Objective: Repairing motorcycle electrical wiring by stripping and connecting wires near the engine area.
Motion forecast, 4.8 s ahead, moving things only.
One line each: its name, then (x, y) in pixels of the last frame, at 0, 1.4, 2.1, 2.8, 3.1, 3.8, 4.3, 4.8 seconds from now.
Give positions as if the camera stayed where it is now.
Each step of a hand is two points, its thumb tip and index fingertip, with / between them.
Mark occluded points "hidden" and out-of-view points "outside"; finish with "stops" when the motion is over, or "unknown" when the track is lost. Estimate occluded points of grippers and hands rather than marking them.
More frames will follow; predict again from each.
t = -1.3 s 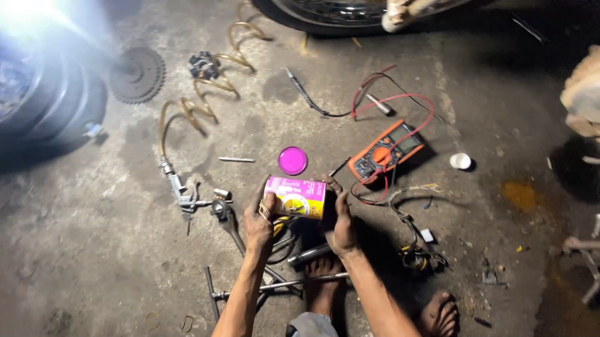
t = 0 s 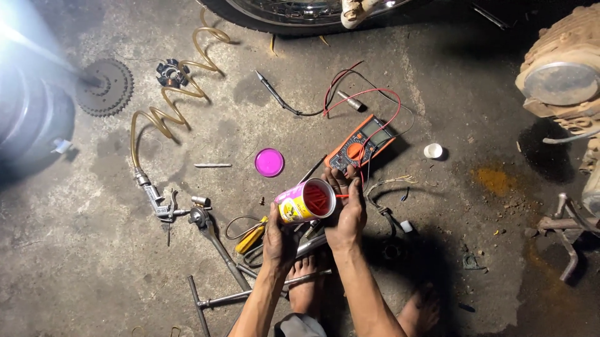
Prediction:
pink and yellow can: (306, 201) (301, 196) (302, 200) (301, 196) (301, 195) (294, 194) (251, 190) (256, 186)
short yellow and white wire bundle: hidden hidden hidden (262, 222) (266, 225) (231, 225) (208, 224) (232, 216)
red heat-shrink tube pieces: (342, 197) (335, 183) hidden hidden hidden hidden hidden hidden
left hand: (273, 200)/(289, 200) (272, 195)/(282, 205) (277, 195)/(285, 206) (281, 193)/(288, 210) (280, 189)/(291, 206) (266, 188)/(286, 190) (232, 220)/(221, 200) (229, 198)/(230, 197)
right hand: (358, 180)/(348, 168) (336, 191)/(332, 179) (352, 197)/(340, 185) (353, 196)/(337, 183) (336, 196)/(337, 182) (326, 224)/(332, 181) (252, 207)/(256, 174) (272, 185)/(272, 181)

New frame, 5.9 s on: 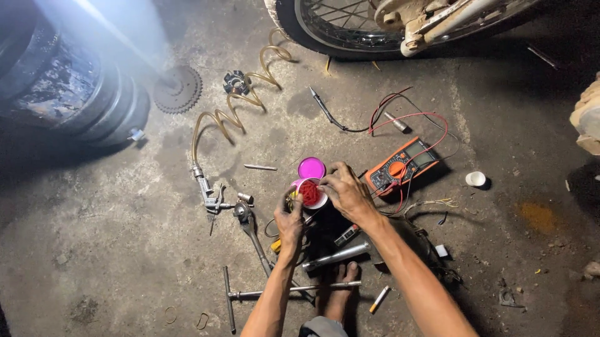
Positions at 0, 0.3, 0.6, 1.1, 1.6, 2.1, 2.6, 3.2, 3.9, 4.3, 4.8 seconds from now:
pink and yellow can: (308, 195) (292, 190) (292, 190) (292, 190) (292, 190) (292, 190) (292, 190) (292, 190) hidden hidden hidden
short yellow and white wire bundle: (292, 197) (339, 195) (452, 225) (504, 260) (501, 268) (495, 272) (488, 281) (488, 284) outside outside outside
red heat-shrink tube pieces: hidden (409, 206) (481, 237) (527, 296) (512, 301) (538, 307) (553, 308) (542, 306) outside hidden hidden
left hand: (302, 194)/(296, 186) (339, 202)/(343, 196) (448, 227)/(444, 242) (495, 261)/(494, 276) (496, 271)/(490, 280) (510, 288)/(504, 292) (506, 296)/(496, 295) (500, 295)/(495, 295) outside outside outside
right hand: (321, 189)/(321, 186) (400, 202)/(394, 184) (492, 232)/(490, 228) (533, 293)/(542, 271) (517, 301)/(523, 290) (551, 315)/(557, 304) (568, 321)/(574, 314) (541, 316)/(569, 306) outside outside outside

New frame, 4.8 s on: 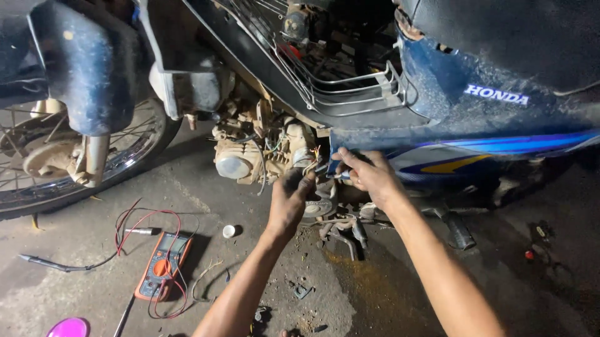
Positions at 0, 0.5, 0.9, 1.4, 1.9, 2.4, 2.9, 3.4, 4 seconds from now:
black motorcycle cable with red and yellow leads: (317, 154) (316, 157) (315, 160) (318, 170) (317, 169) (319, 173) (322, 176) (320, 179) (316, 175)
left hand: (312, 172)/(314, 180) (304, 164)/(307, 170) (308, 168)/(308, 164) (307, 178)/(311, 171) (302, 173)/(307, 171) (311, 184)/(315, 174) (313, 179)/(317, 173) (312, 183)/(315, 176) (310, 179)/(313, 173)
right hand: (341, 149)/(336, 160) (309, 166)/(314, 169) (324, 179)/(319, 175) (327, 179)/(323, 174) (325, 178)/(322, 175) (325, 178)/(322, 177) (329, 178)/(324, 178) (323, 184)/(321, 180) (322, 184)/(318, 178)

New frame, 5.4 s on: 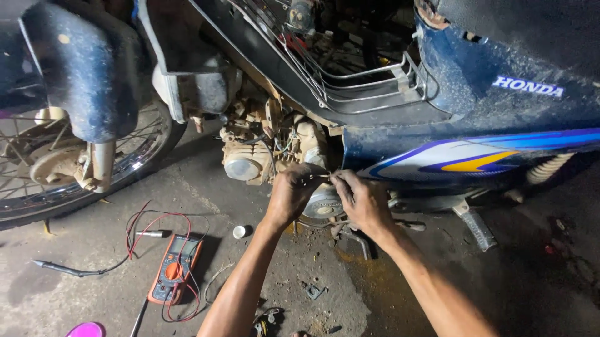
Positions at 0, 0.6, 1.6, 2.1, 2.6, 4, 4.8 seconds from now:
short yellow and white wire bundle: (315, 177) (312, 177) (307, 185) (287, 186) (291, 186) (301, 192) (288, 194)
black motorcycle cable with red and yellow leads: (327, 176) (326, 176) (320, 184) (304, 182) (304, 180) (308, 188) (300, 184)
left hand: (323, 180)/(328, 172) (322, 180)/(325, 172) (302, 184)/(302, 181) (290, 194)/(285, 191) (291, 195)/(288, 189) (297, 200)/(302, 190) (293, 201)/(286, 185)
right hand: (336, 182)/(334, 180) (334, 178)/(336, 191) (329, 184)/(331, 196) (310, 185)/(308, 184) (315, 183)/(311, 180) (314, 192)/(311, 186) (322, 184)/(317, 177)

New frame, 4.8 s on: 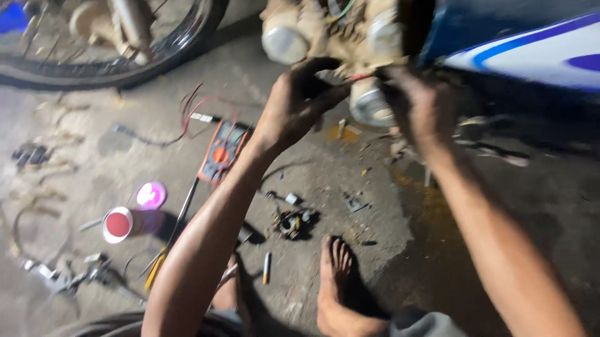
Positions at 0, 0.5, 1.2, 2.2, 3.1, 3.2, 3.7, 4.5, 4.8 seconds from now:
short yellow and white wire bundle: (339, 82) (350, 98) (346, 98) (373, 110) (373, 101) (374, 102) (393, 107) (387, 120) (396, 121)
black motorcycle cable with red and yellow leads: (363, 75) (377, 86) (380, 87) (396, 100) (399, 93) (398, 93) (402, 94) (405, 101) (405, 100)
left hand: (344, 93)/(340, 69) (351, 112)/(354, 101) (343, 103)/(349, 99) (367, 114)/(373, 117) (369, 113)/(369, 107) (371, 113)/(370, 107) (390, 124)/(389, 119) (388, 127)/(381, 124) (403, 135)/(398, 127)
right hand: (395, 79)/(390, 67) (392, 98)/(385, 85) (391, 85)/(385, 79) (405, 87)/(407, 81) (405, 110)/(402, 113) (402, 113)/(401, 114) (425, 120)/(412, 112) (410, 127)/(409, 124) (415, 128)/(412, 128)

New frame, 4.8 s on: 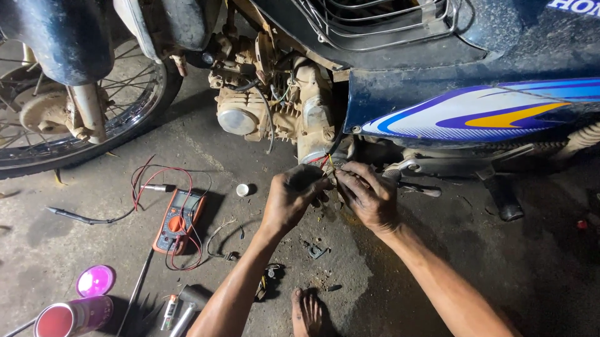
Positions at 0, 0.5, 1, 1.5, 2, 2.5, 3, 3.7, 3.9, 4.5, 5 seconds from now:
short yellow and white wire bundle: (323, 172) (321, 170) (327, 176) (304, 173) (321, 186) (332, 194) (331, 194) (327, 192) (324, 192) (317, 188) (310, 177)
red heat-shrink tube pieces: hidden hidden hidden (364, 192) (352, 189) (353, 185) (351, 185) (343, 187) (335, 189) (328, 189) hidden
left hand: (330, 183)/(327, 177) (325, 180)/(325, 174) (322, 186)/(326, 178) (305, 177)/(308, 175) (319, 195)/(319, 196) (332, 204)/(332, 199) (331, 204)/(332, 201) (332, 201)/(330, 196) (330, 200)/(326, 198) (323, 196)/(322, 196) (314, 184)/(312, 185)
right hand: (343, 174)/(341, 175) (343, 179)/(338, 174) (337, 177)/(347, 176) (334, 174)/(337, 167) (356, 182)/(359, 173) (363, 177)/(359, 171) (358, 174)/(357, 171) (333, 193)/(336, 164) (336, 189)/(335, 169) (345, 178)/(339, 179) (354, 153)/(341, 142)

